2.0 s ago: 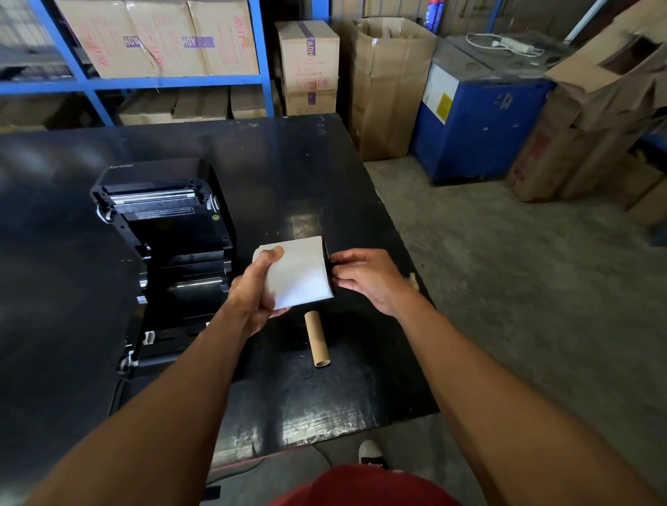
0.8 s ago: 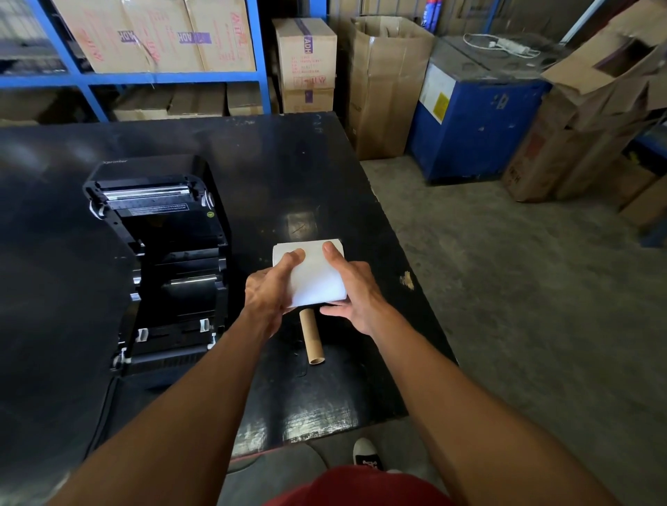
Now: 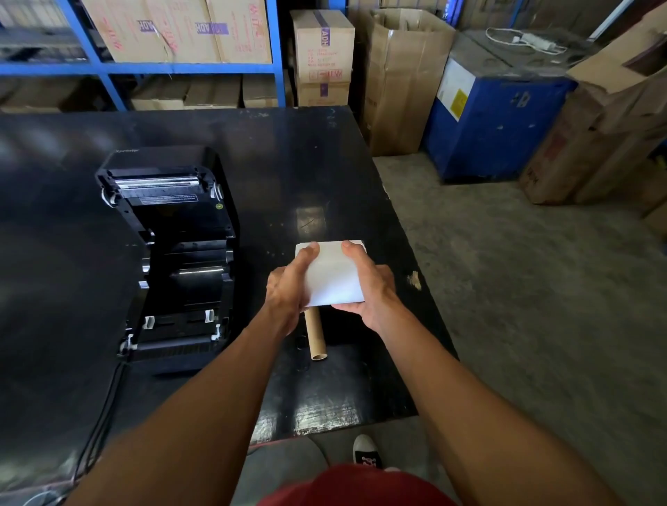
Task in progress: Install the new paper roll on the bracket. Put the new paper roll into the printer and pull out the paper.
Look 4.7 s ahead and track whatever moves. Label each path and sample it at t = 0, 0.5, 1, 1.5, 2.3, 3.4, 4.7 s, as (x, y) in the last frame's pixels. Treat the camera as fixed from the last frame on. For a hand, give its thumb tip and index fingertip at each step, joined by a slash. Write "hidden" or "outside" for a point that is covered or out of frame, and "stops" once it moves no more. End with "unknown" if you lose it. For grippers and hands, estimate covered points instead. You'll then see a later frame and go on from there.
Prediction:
white paper roll: (331, 273) (344, 287) (352, 286) (359, 290) (355, 289) (352, 279) (149, 262)
black roll spindle: hidden (308, 292) (316, 292) (325, 292) hidden hidden hidden
black spindle end disc: hidden hidden hidden (295, 314) (321, 294) hidden hidden
left hand: (316, 247)/(314, 267) (294, 335)/(282, 324) (305, 342)/(279, 322) (303, 321)/(284, 317) (320, 293)/(319, 287) (338, 273)/(321, 274) (116, 247)/(125, 259)
right hand: (340, 245)/(356, 265) (353, 262)/(361, 277) (358, 262)/(365, 276) (368, 265)/(373, 280) (362, 263)/(367, 278) (360, 254)/(371, 271) (160, 246)/(180, 259)

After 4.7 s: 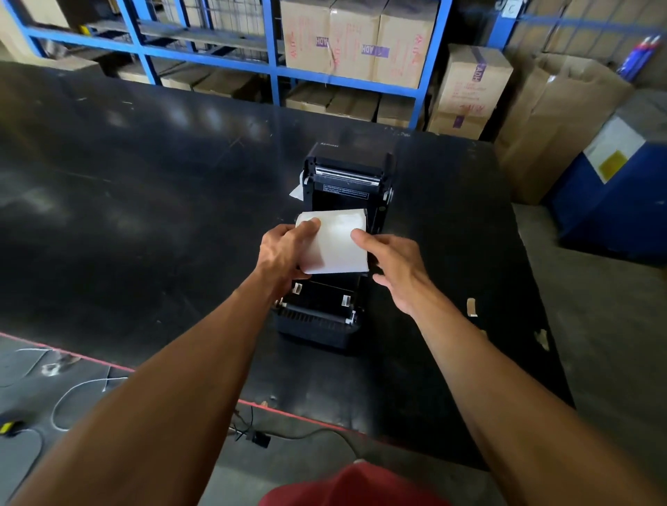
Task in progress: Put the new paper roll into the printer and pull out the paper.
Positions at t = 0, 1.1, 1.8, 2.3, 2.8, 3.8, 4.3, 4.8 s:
white paper roll: (333, 241) (325, 248) (335, 254) stops
left hand: (316, 221)/(309, 232) (318, 230)/(309, 237) (328, 236)/(315, 240) (328, 235)/(314, 233) (328, 236)/(314, 232) (327, 245)/(299, 251) (330, 248)/(328, 231) (332, 248)/(328, 248)
right hand: (355, 231)/(357, 246) (336, 244)/(340, 252) (346, 251)/(357, 264) (352, 252)/(347, 257) (352, 253)/(347, 259) (346, 260)/(370, 249) (346, 261)/(357, 239) (350, 256)/(353, 251)

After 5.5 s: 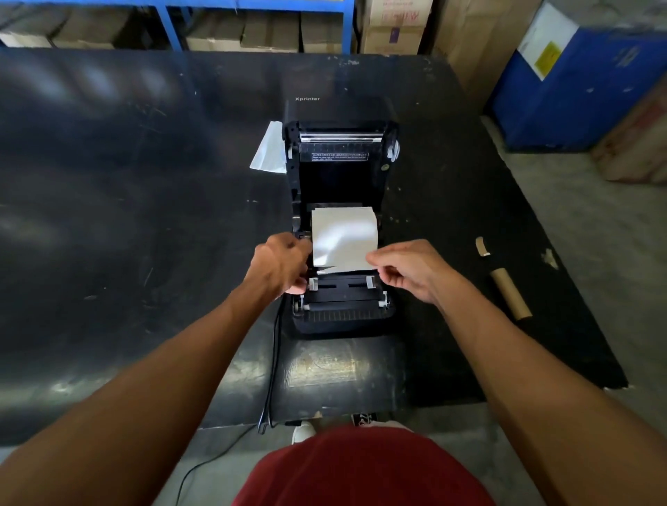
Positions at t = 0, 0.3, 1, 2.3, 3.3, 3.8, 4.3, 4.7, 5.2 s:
left hand: (307, 247)/(307, 257) (331, 272)/(325, 269) (339, 302)/(340, 293) (340, 311)/(334, 282) (331, 314)/(340, 294) (322, 298)/(331, 279) (336, 311)/(328, 274) (335, 316)/(330, 294) (315, 337)/(324, 327)
right hand: (367, 261)/(367, 260) (368, 280)/(372, 273) (369, 287)/(363, 277) (363, 305)/(357, 273) (358, 304)/(355, 283) (363, 292)/(370, 301) (347, 322)/(355, 289) (353, 317)/(355, 300) (370, 318)/(358, 302)

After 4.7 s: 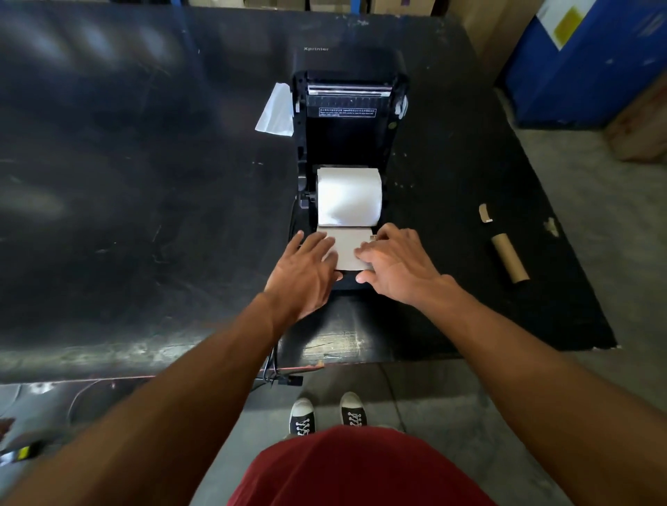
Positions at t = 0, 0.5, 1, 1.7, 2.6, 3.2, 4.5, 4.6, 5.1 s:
left hand: (338, 270)/(334, 252) (319, 291)/(328, 281) (324, 302)/(336, 285) (326, 313)/(339, 298) (342, 294)/(344, 283) (334, 281)/(345, 271) (317, 274)/(337, 272) (320, 273)/(338, 270) (334, 266)/(335, 268)
right hand: (356, 273)/(358, 258) (372, 274)/(361, 260) (381, 289)/(371, 276) (384, 302)/(380, 300) (381, 305)/(376, 307) (375, 296)/(372, 290) (388, 284)/(373, 273) (381, 280)/(368, 268) (374, 207)/(368, 191)

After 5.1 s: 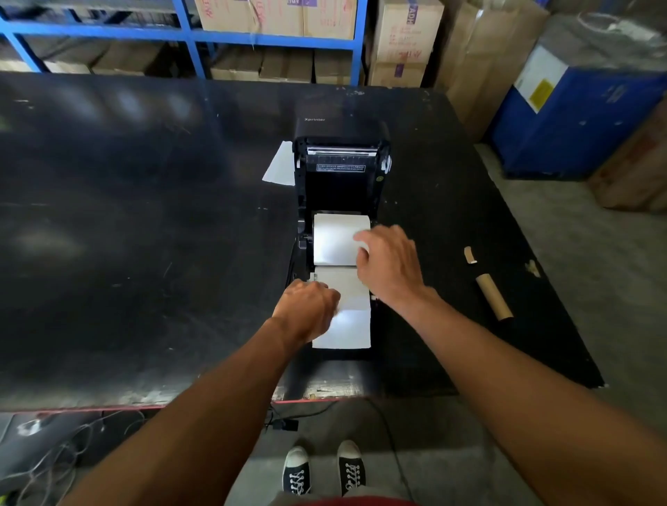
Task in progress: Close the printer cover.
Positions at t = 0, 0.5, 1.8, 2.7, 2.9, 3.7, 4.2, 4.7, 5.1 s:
white paper roll: (340, 240) (337, 347) (337, 347) (337, 347) (337, 347) (337, 347) (337, 347) hidden hidden
black printer cover: (341, 160) (343, 158) (341, 245) stops
left hand: (328, 301)/(329, 303) (306, 115)/(283, 129) (314, 289)/(300, 270) (310, 277)/(291, 277) (310, 277)/(288, 275) (310, 276)/(292, 280) (310, 276)/(291, 277) stops
right hand: (362, 247)/(357, 233) (378, 124)/(394, 126) (364, 276)/(372, 270) (383, 282)/(377, 301) (378, 283)/(375, 298) (379, 282)/(375, 293) stops

